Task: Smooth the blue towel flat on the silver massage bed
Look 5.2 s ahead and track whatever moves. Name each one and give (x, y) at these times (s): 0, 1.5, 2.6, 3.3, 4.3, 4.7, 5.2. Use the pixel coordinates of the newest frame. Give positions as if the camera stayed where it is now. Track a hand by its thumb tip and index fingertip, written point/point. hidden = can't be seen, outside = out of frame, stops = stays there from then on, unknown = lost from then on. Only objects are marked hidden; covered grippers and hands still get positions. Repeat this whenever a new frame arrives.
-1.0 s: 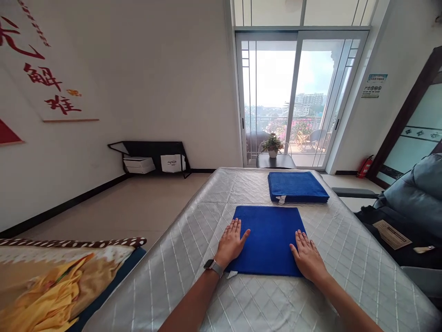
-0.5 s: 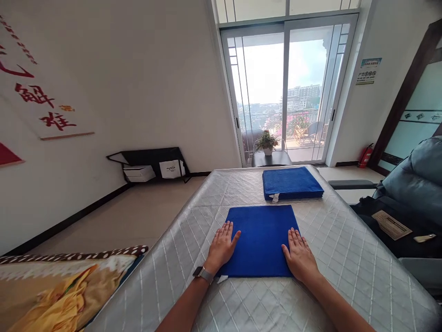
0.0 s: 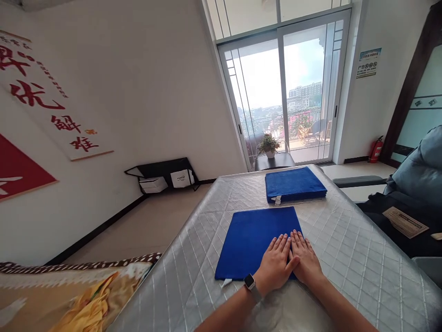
left hand: (295, 262)/(293, 240) (235, 267)/(229, 247) (286, 258)/(283, 238) (235, 257)/(231, 240) (248, 249)/(244, 233) (284, 231)/(280, 218) (243, 226)/(236, 219)
right hand: (291, 251)/(290, 235) (285, 266)/(291, 247) (288, 265)/(292, 247) (286, 266)/(292, 246) (283, 228)/(288, 217) stops

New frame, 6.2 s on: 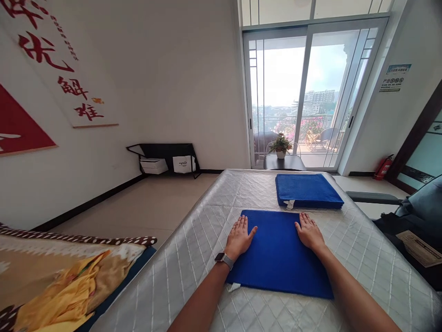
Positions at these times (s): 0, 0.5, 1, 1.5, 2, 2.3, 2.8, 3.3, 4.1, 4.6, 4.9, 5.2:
left hand: (257, 228)/(248, 217) (286, 229)/(278, 216) (286, 222)/(280, 212) (258, 217)/(248, 211) (269, 216)/(258, 209) (308, 227)/(303, 220) (282, 222)/(275, 213) (261, 221)/(253, 213) (260, 218)/(249, 211) (311, 228)/(306, 220) (290, 225)/(283, 216) (269, 221)/(262, 213)

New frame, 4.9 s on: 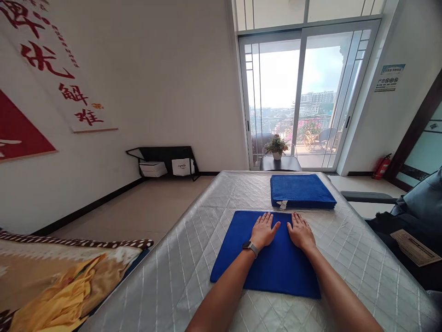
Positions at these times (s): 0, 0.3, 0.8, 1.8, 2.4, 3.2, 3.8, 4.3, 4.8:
left hand: (279, 224)/(274, 216) (259, 221)/(253, 214) (248, 221)/(242, 213) (248, 221)/(242, 213) (279, 226)/(275, 216) (251, 230)/(247, 219) (245, 230)/(239, 220) stops
right hand: (289, 224)/(293, 214) (289, 224)/(293, 214) (288, 224)/(293, 214) (287, 237)/(293, 225) stops

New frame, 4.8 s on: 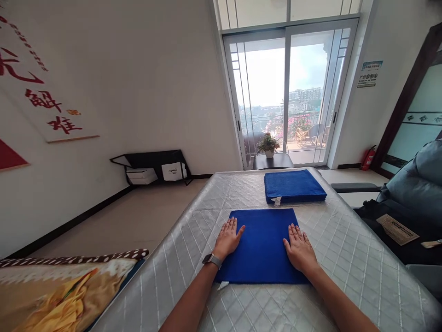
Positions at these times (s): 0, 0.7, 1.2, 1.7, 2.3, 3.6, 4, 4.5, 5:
left hand: (243, 228)/(236, 219) (275, 241)/(269, 227) (240, 241)/(232, 229) (236, 242)/(229, 230) (258, 252)/(252, 235) (233, 277)/(226, 254) (234, 277)/(226, 255) (295, 234)/(289, 221) (252, 225)/(244, 217)
right hand: (285, 241)/(290, 228) (286, 241)/(290, 228) (284, 241)/(289, 228) (285, 247)/(289, 232) (288, 259)/(292, 242) (287, 253)/(291, 238) (285, 232)/(288, 220) (290, 234)/(289, 221) (286, 231)/(289, 220)

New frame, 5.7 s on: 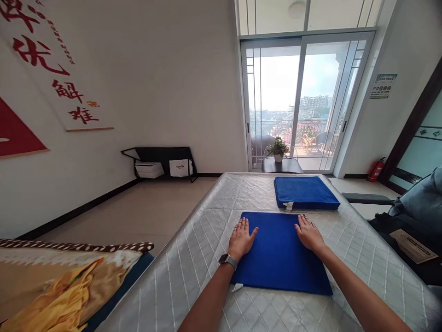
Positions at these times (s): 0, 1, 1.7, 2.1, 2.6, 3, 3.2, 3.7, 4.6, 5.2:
left hand: (257, 230)/(247, 220) (295, 223)/(288, 217) (272, 220)/(267, 213) (259, 219)/(252, 212) (258, 218)/(251, 212) (263, 214)/(255, 210) (294, 216)/(292, 213) (280, 207)/(287, 208) (252, 209)/(255, 208) (255, 219)/(247, 212)

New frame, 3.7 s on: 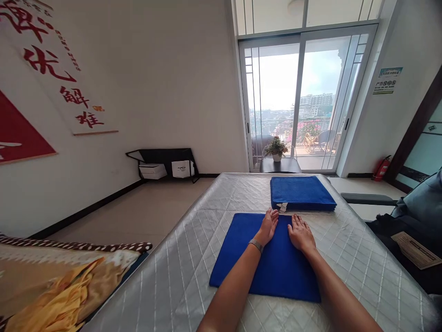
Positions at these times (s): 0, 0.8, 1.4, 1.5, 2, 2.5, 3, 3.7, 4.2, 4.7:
left hand: (270, 208)/(279, 210) (241, 210)/(245, 209) (243, 220)/(237, 213) (244, 221)/(237, 213) (243, 221)/(236, 214) (245, 221)/(237, 215) (303, 240)/(300, 228) (246, 237)/(241, 225) (242, 237)/(235, 225) (240, 237)/(234, 226)

